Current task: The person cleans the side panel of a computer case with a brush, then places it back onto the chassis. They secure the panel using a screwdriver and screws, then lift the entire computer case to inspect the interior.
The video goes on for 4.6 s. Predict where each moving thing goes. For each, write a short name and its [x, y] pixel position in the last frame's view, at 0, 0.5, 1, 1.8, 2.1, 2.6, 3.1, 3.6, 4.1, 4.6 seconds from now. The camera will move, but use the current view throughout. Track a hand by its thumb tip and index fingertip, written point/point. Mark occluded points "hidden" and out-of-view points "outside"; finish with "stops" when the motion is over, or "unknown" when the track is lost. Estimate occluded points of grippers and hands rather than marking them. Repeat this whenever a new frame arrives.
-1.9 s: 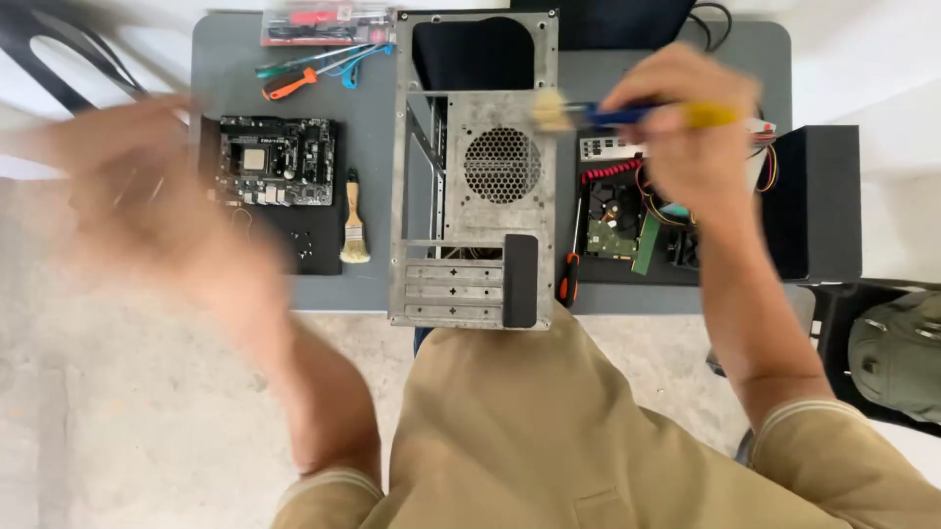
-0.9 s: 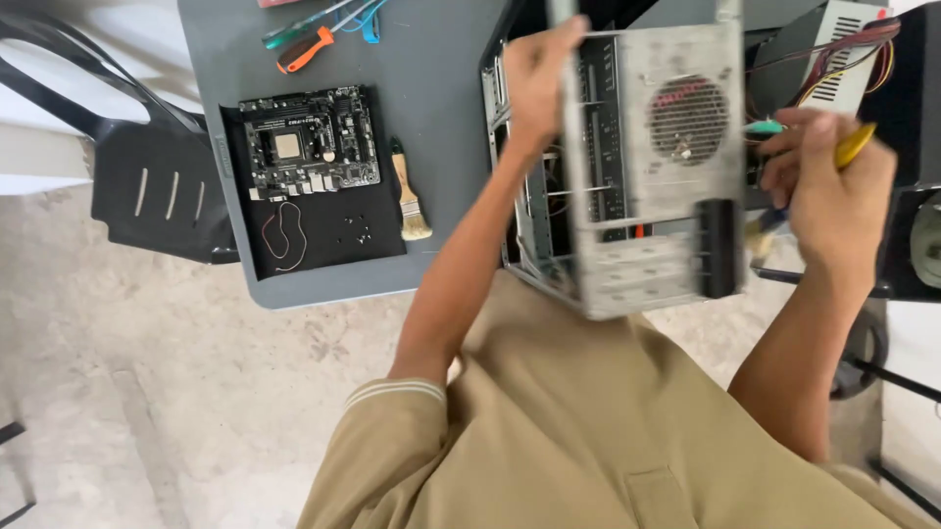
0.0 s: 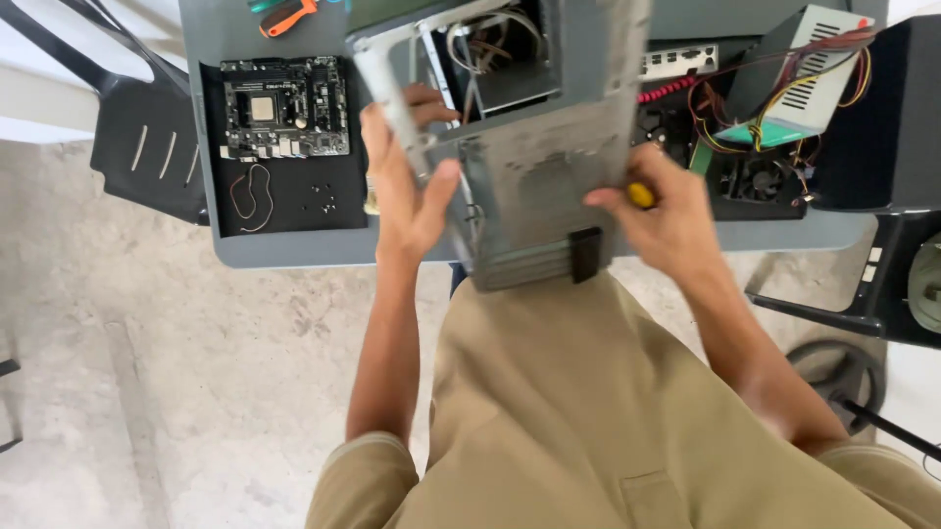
computer case chassis: [507, 140] [441, 107] [445, 91] [453, 50] [464, 53] [474, 66] [493, 87] [481, 93] [480, 99] [487, 96]
blue and yellow handled paintbrush: [641, 193] [573, 236] [721, 21] [634, 54] [696, 22] outside outside outside [597, 4] outside
left hand: [451, 168]/[466, 121] [302, 167]/[373, 208] [309, 150]/[351, 130] [316, 161]/[335, 151] [364, 64]/[331, 17] [434, 103]/[406, 47] [435, 119]/[409, 43] [447, 128]/[408, 49] [442, 135]/[411, 59] [429, 122]/[413, 49]
right hand: [591, 193]/[622, 185] [513, 237]/[538, 225] outside/[669, 2] [656, 50]/[649, 52] [709, 21]/[703, 21] outside outside outside outside outside

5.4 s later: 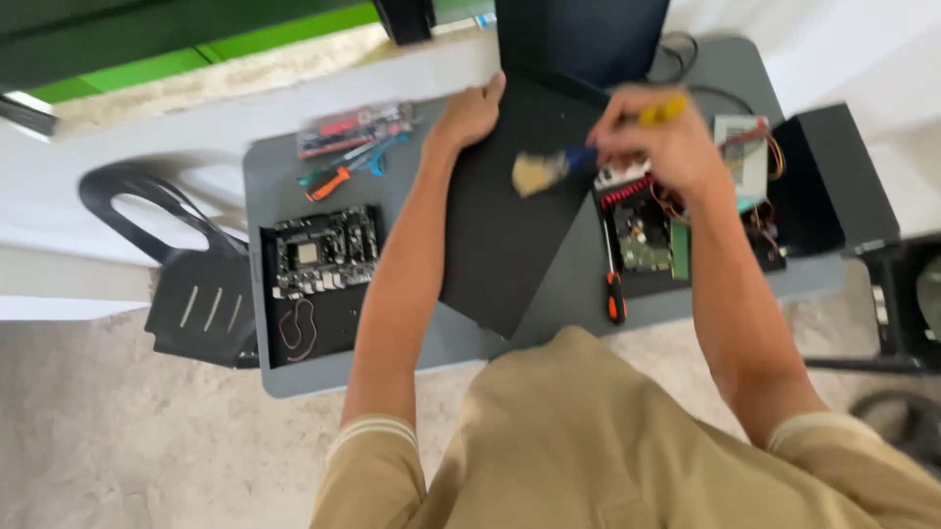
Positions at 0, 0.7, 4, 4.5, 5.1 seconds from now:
computer case chassis: [518, 206] [521, 197] hidden hidden [513, 178]
blue and yellow handled paintbrush: [595, 144] [716, 118] [581, 223] [587, 212] [581, 214]
right hand: [611, 115]/[611, 119] [714, 116]/[714, 125] [588, 217]/[582, 214] [578, 213]/[577, 218] [574, 213]/[575, 217]

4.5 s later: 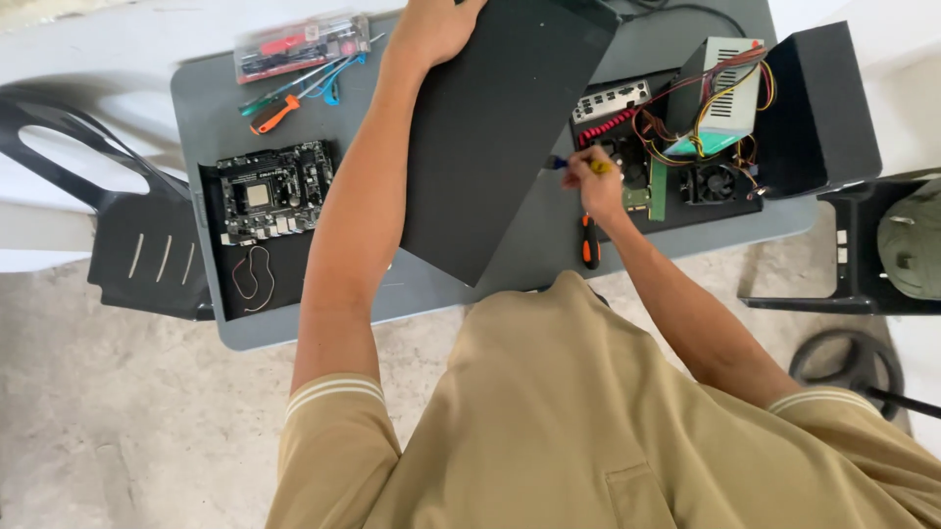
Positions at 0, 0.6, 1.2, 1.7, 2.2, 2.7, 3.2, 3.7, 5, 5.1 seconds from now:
computer case chassis: hidden [495, 126] [489, 128] [492, 131] [492, 125] [491, 134] [496, 131] [500, 128] [480, 147] [480, 147]
blue and yellow handled paintbrush: [576, 165] [570, 168] [569, 162] [563, 175] [563, 175] [565, 178] [564, 208] [598, 171] [789, 46] [738, 108]
right hand: [566, 166]/[565, 171] [563, 166]/[564, 171] [556, 164]/[554, 169] [554, 171]/[555, 175] [556, 174]/[556, 180] [556, 172]/[556, 178] [567, 182]/[569, 193] [601, 160]/[601, 163] [778, 69]/[773, 50] [749, 116]/[740, 101]

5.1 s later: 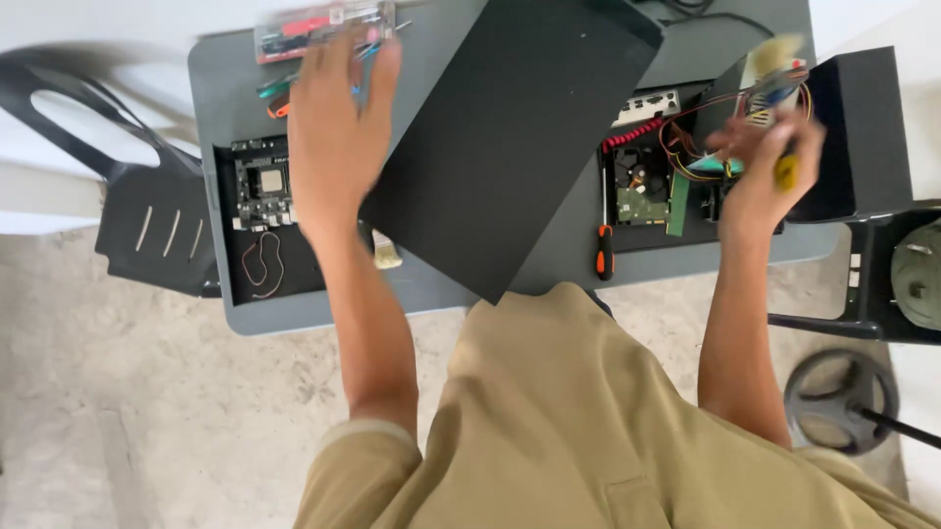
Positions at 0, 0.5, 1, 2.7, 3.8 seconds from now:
computer case chassis: [507, 144] [511, 150] [484, 153] [517, 106] [459, 124]
blue and yellow handled paintbrush: [779, 115] [599, 149] [573, 222] stops
left hand: [411, 58]/[394, 41] [393, 130]/[393, 167] [380, 121]/[350, 169] [461, 120]/[473, 154] [574, 100]/[570, 142]
right hand: [789, 123]/[779, 106] [578, 178]/[584, 158] [579, 174]/[600, 135] outside [587, 127]/[578, 122]

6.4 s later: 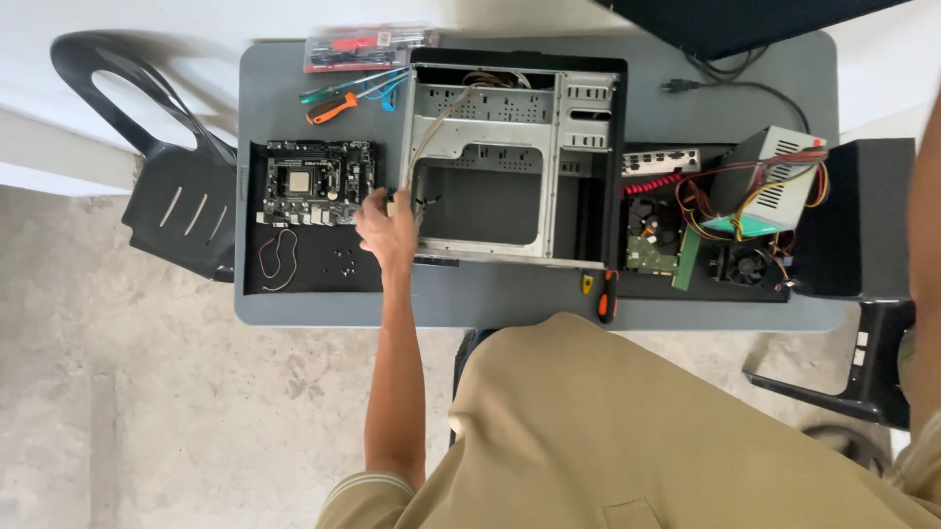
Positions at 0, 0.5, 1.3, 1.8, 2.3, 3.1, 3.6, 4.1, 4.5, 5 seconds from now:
computer case chassis: [515, 159] [515, 159] [515, 159] [515, 159] [515, 159] [515, 159] [534, 180] [543, 184] [549, 174] [573, 199]
black side panel: hidden [530, 134] [535, 203] [535, 197] [538, 194] [544, 190] [545, 195] [544, 193] [539, 193] [533, 196]
left hand: [408, 193]/[391, 194] [479, 135]/[491, 120] [471, 273]/[452, 260] [478, 271]/[479, 309] [404, 264]/[394, 266] [421, 230]/[420, 218] [451, 235]/[427, 224] [451, 237]/[427, 227] [446, 237]/[422, 234] [446, 225]/[421, 221]

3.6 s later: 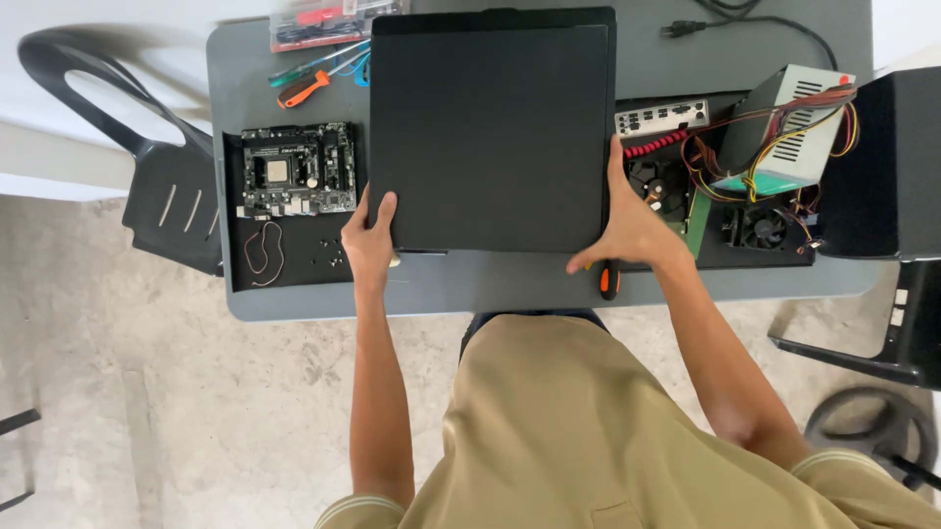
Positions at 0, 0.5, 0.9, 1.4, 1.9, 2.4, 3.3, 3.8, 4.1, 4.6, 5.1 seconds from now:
black side panel: [490, 140] [494, 140] [492, 140] [489, 146] [487, 170] [477, 174] [442, 259] [440, 282] [472, 239] [491, 191] [493, 180]
left hand: [396, 192]/[375, 183] [399, 196]/[376, 187] [398, 197]/[375, 195] [394, 183]/[370, 181] [390, 209]/[374, 216] [354, 198]/[360, 223] [262, 281]/[296, 291] [259, 309]/[294, 323] [278, 277]/[305, 303] [296, 207]/[304, 265] [319, 172]/[312, 245]
right hand: [558, 268]/[619, 129] [563, 262]/[620, 148] [565, 261]/[617, 156] [588, 140]/[626, 92] [561, 149]/[615, 106] [572, 142]/[602, 113] [631, 244]/[648, 213] [676, 267]/[674, 242] [693, 214]/[688, 200] [681, 168]/[684, 161] [691, 138]/[670, 131]

